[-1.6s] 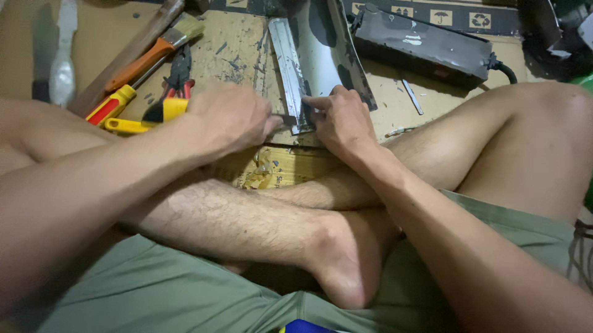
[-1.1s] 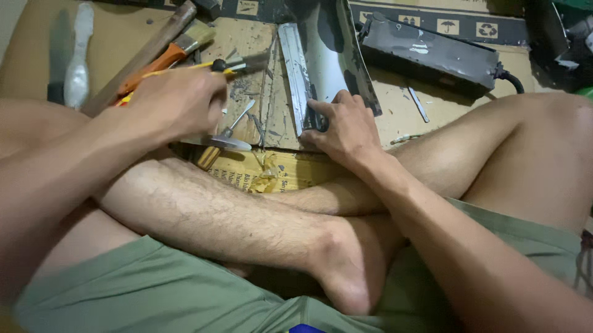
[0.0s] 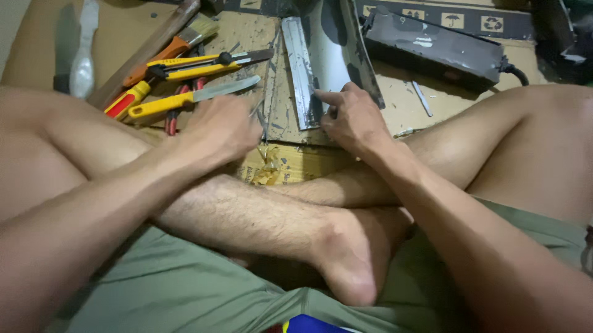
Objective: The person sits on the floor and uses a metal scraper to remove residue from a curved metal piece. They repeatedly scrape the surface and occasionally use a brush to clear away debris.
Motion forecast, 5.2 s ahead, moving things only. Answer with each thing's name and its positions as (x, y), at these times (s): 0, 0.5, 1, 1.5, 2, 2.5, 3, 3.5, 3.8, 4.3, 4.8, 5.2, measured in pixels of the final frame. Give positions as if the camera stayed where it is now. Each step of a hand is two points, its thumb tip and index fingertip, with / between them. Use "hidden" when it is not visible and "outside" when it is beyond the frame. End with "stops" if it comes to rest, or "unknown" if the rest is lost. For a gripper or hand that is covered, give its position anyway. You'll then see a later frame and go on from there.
wooden-handled metal scraper: (252, 113) (293, 140) (285, 140) (290, 128) (289, 117) (290, 116) (289, 123) (290, 125) (292, 120) (305, 121) (307, 130) hidden
left hand: (262, 129)/(253, 133) (282, 168)/(286, 170) (285, 164)/(278, 143) (292, 157)/(285, 143) (291, 149)/(289, 132) (288, 144)/(284, 120) (285, 152)/(284, 130) (284, 154)/(287, 130) (284, 147)/(292, 131) (301, 145)/(299, 139) (298, 141)/(303, 143) (307, 141)/(307, 143)
right hand: (329, 116)/(319, 94) (315, 121)/(309, 97) (312, 122)/(307, 100) (311, 115)/(307, 97) (310, 110)/(305, 96) (309, 112)/(304, 94) (311, 112)/(305, 92) (310, 108)/(305, 96) (313, 114)/(316, 91) (304, 132)/(346, 75) (307, 140)/(336, 80) (305, 127)/(334, 80)

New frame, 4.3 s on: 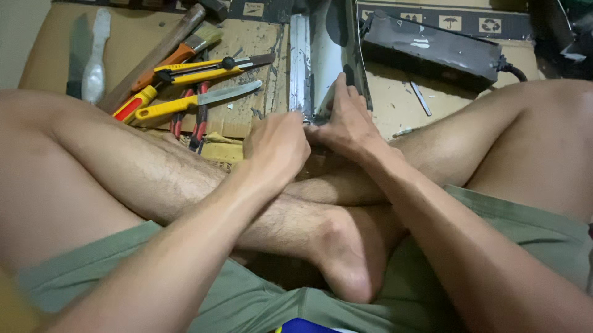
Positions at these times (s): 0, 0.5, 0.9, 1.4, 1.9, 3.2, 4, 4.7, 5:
left hand: (301, 144)/(299, 138) (297, 139)/(303, 142) (306, 140)/(307, 142) (305, 143)/(306, 134) (315, 120)/(317, 114) (324, 107)/(314, 112) (300, 130)/(299, 126) (307, 141)/(303, 138) (296, 150)/(301, 132)
right hand: (304, 132)/(344, 77) (308, 141)/(335, 82) (305, 127)/(333, 82) stops

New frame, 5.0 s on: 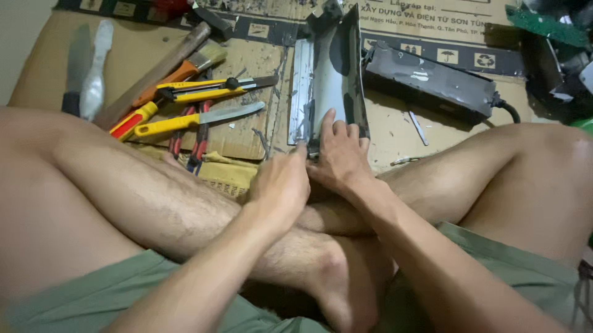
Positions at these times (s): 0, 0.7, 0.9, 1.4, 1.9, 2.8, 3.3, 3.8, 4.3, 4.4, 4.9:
curved metal casing piece: (327, 80) (327, 83) (328, 83) (329, 81) (328, 84) (340, 75) (337, 77) (337, 79) (337, 79) (338, 76) (333, 81)
orange-handled paintbrush: (183, 71) (183, 71) (183, 71) (183, 71) (183, 71) (187, 71) (173, 90) (299, 117) (297, 62) (312, 110) (309, 128)
left hand: (297, 180)/(302, 160) (297, 159)/(296, 153) (307, 132)/(308, 135) (303, 145)/(303, 141) (305, 132)/(301, 138) (181, 72)/(173, 75) (169, 102)/(154, 103) (288, 125)/(293, 125) (278, 71)/(271, 79) (300, 111)/(286, 116) (297, 133)/(289, 140)
right hand: (303, 163)/(331, 112) (304, 164)/(330, 114) (303, 163)/(330, 112) (304, 168)/(331, 114) (305, 166)/(330, 114) (329, 136)/(341, 119) (377, 119)/(405, 109) (381, 134)/(373, 117) (374, 130)/(377, 117) (374, 129)/(378, 116) (371, 130)/(373, 121)

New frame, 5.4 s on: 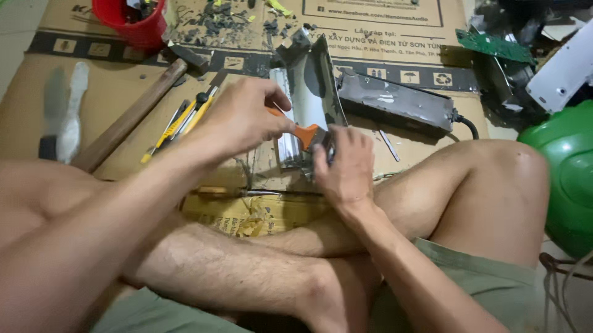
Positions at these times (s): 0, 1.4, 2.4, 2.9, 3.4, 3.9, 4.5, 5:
orange-handled paintbrush: (304, 135) (260, 50) (273, 81) (256, 63) (281, 130) (193, 92) (176, 112) (176, 112)
left hand: (287, 129)/(288, 114) (245, 31)/(247, 38) (269, 67)/(268, 76) (263, 62)/(261, 60) (280, 123)/(279, 134) (207, 87)/(207, 84) (239, 208)/(240, 190) (234, 192)/(236, 189)
right hand: (318, 152)/(328, 130) (301, 165)/(314, 138) (301, 167)/(314, 139) (302, 168)/(314, 140) (299, 172)/(313, 141) (296, 173)/(311, 143) (291, 175)/(286, 154) (308, 162)/(309, 153)

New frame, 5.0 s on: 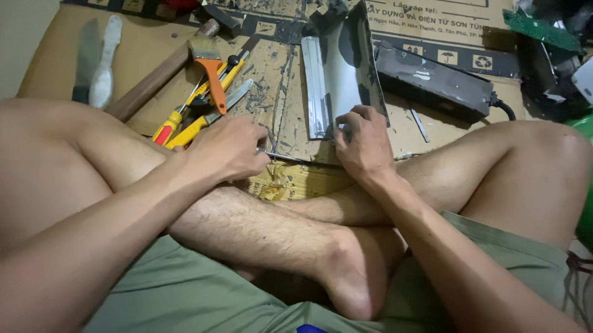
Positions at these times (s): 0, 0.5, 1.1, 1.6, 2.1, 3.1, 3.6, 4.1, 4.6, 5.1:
wooden-handled metal scraper: (267, 154) (275, 141) (302, 139) (300, 134) (298, 137) (308, 135) (319, 136) (296, 127) (318, 145) (305, 141)
left hand: (262, 153)/(263, 152) (268, 142)/(270, 151) (294, 146)/(297, 150) (290, 136)/(291, 141) (284, 140)/(289, 143) (301, 144)/(305, 149) (310, 150)/(314, 153) (297, 148)/(307, 143) (307, 157)/(316, 153) (323, 146)/(326, 139)
right hand: (337, 132)/(339, 124) (325, 134)/(332, 121) (327, 142)/(326, 126) (326, 148)/(326, 131) (327, 146)/(328, 131) (330, 143)/(328, 126) (332, 144)/(328, 124) (343, 138)/(351, 105) (350, 138)/(352, 103) (344, 138)/(353, 104)

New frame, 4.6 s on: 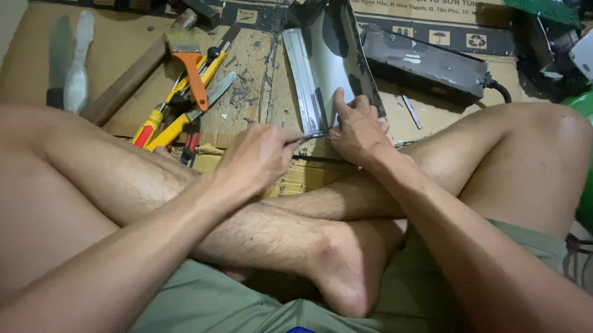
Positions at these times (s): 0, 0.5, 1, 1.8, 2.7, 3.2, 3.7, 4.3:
curved metal casing piece: (330, 67) (332, 69) (310, 75) (307, 74) (308, 74) (309, 74) stops
wooden-handled metal scraper: (304, 138) (290, 135) (277, 132) hidden hidden hidden hidden hidden
left hand: (291, 152)/(301, 147) (309, 138)/(312, 131) (278, 155)/(281, 145) (270, 174)/(271, 141) (273, 164)/(272, 142) (277, 167)/(274, 142) (280, 160)/(275, 133) (282, 159)/(279, 129)
right hand: (338, 129)/(339, 91) (332, 128)/(340, 92) (301, 133)/(307, 105) (293, 152)/(297, 105) (294, 153)/(299, 105) (290, 156)/(299, 107) (295, 155)/(300, 107) (296, 156)/(301, 107)

